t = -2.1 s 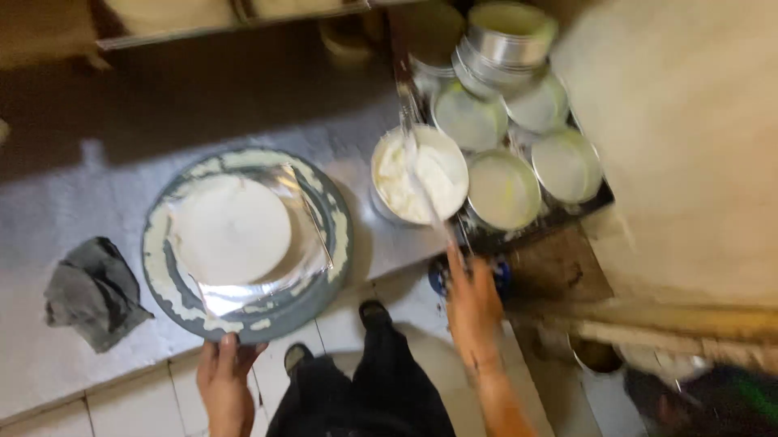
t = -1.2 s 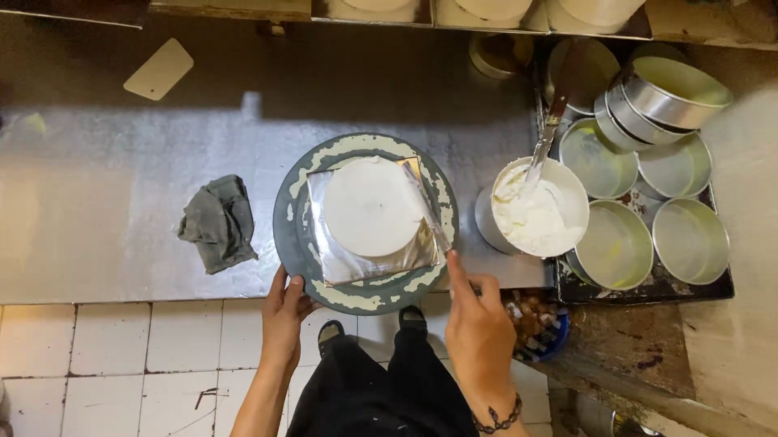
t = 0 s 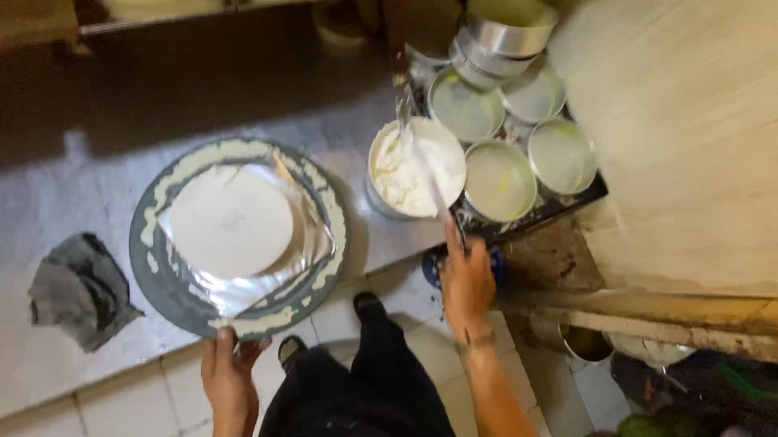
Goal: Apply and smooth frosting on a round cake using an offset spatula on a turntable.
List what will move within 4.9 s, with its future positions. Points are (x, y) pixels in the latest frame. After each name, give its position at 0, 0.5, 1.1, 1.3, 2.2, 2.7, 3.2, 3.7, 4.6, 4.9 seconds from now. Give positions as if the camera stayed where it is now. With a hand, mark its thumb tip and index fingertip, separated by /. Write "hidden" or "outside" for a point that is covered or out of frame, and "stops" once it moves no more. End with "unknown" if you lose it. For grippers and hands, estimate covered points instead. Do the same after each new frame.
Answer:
round white frosted cake on square foil board: (236, 226) (265, 229) (240, 235) (240, 235) (240, 235) (266, 226) (279, 226) (279, 226) (276, 228) (270, 226)
worn grey-green cake turntable: (238, 238) (262, 237) (243, 240) (243, 240) (243, 240) (271, 229) (280, 230) (280, 230) (282, 236) (274, 238)
long black-handled icing spatula: (445, 212) (420, 253) (349, 249) (335, 261) (428, 249) (388, 253) (346, 252) (351, 333) (448, 302) (375, 252)
left hand: (220, 332)/(234, 323) (210, 306)/(208, 288) (220, 311)/(218, 290) (219, 312)/(218, 289) (212, 337)/(222, 326) (210, 304)/(195, 275) (216, 309)/(199, 281) (209, 315)/(199, 291) (186, 293)/(182, 273) (211, 314)/(205, 292)
right hand: (456, 270)/(450, 225) (445, 321)/(435, 281) (373, 308)/(356, 265) (362, 320)/(345, 277) (445, 311)/(433, 261) (408, 313)/(396, 268) (370, 310)/(352, 265) (388, 361)/(372, 317) (462, 354)/(457, 318) (400, 307)/(384, 265)

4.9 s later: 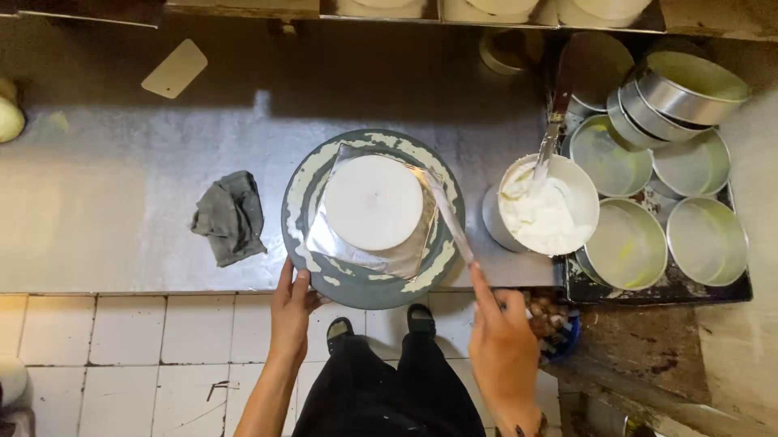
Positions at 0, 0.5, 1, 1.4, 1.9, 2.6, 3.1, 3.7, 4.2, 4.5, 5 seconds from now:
round white frosted cake on square foil board: (373, 206) (373, 205) (373, 205) (373, 205) (352, 204) (366, 210) stops
worn grey-green cake turntable: (373, 218) (371, 217) (371, 217) (371, 217) (353, 216) (362, 218) stops
long black-handled icing spatula: (467, 252) (432, 246) (356, 294) (545, 322) (512, 327) (416, 254) (331, 313) (479, 324) (469, 228) (419, 232) (419, 232)
grey cloth: (229, 217) (229, 217) (229, 217) (229, 217) (229, 217) (229, 217) (229, 217) (217, 205) (269, 293) (316, 355) (369, 381)
left hand: (303, 273)/(299, 253) (306, 275)/(301, 252) (308, 282)/(303, 260) (296, 290)/(311, 274) (280, 276)/(278, 262) (302, 278)/(292, 254) (297, 279)/(292, 255) (231, 230)/(219, 204) (293, 332)/(292, 321) (299, 367)/(317, 357) (323, 359)/(342, 334)
right hand: (480, 312)/(474, 267) (461, 304)/(452, 261) (405, 339)/(386, 295) (542, 339)/(551, 313) (514, 375)/(517, 341) (459, 307)/(448, 267) (413, 355)/(401, 314) (500, 366)/(505, 338) (481, 268)/(482, 238) (409, 362)/(393, 329) (416, 394)/(400, 352)

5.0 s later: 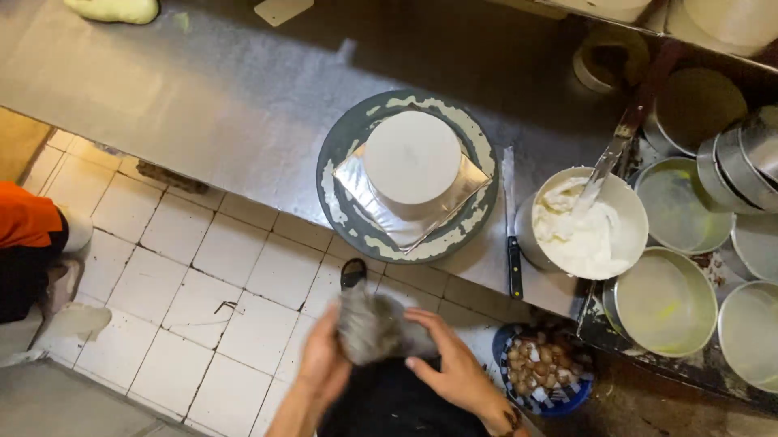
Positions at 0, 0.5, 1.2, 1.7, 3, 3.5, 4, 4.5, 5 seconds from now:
grey cloth: (370, 325) (426, 327) (439, 241) (394, 253) (391, 242) (385, 269) (422, 226) (402, 237) (382, 248)
left hand: (333, 303)/(355, 288) (318, 265)/(312, 248) (356, 218)/(315, 201) (373, 239)/(359, 230) (392, 263)/(394, 257) (368, 242)/(361, 232) (327, 228)/(342, 223) (393, 265)/(402, 268) (363, 245)/(367, 240)
right hand: (411, 362)/(405, 319) (433, 343)/(436, 350) (455, 217)/(455, 205) (419, 248)/(422, 215) (412, 248)/(410, 219) (408, 257)/(408, 224) (442, 240)/(443, 215) (394, 250)/(405, 237) (405, 248)/(405, 215)

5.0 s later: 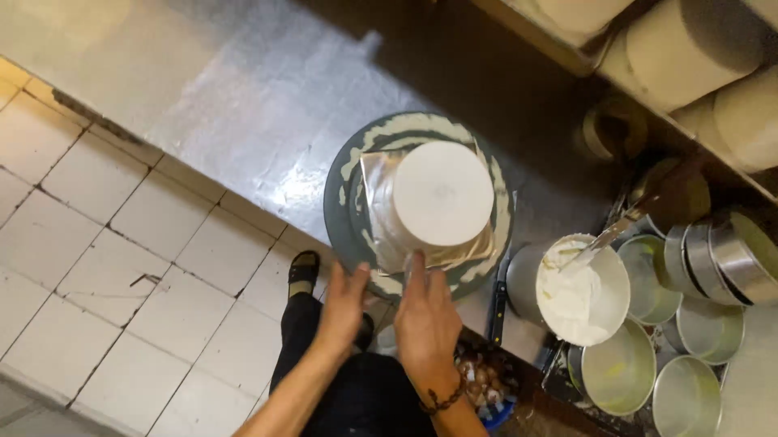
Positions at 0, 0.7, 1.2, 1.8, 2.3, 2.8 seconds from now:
round white frosted cake on square foil board: (438, 199) (431, 204) (414, 195) (367, 254) outside outside
grey cloth: (401, 291) (276, 214) (266, 103) (266, 103) (266, 103) hidden
left hand: (363, 270)/(364, 262) (264, 199)/(266, 178) (353, 150)/(351, 144) (281, 223)/(290, 208) (327, 9)/outside outside
right hand: (410, 287)/(420, 252) (492, 278)/(493, 256) (468, 236)/(471, 238) (407, 281)/(419, 252) (447, 83)/(453, 57) (466, 44)/(468, 41)

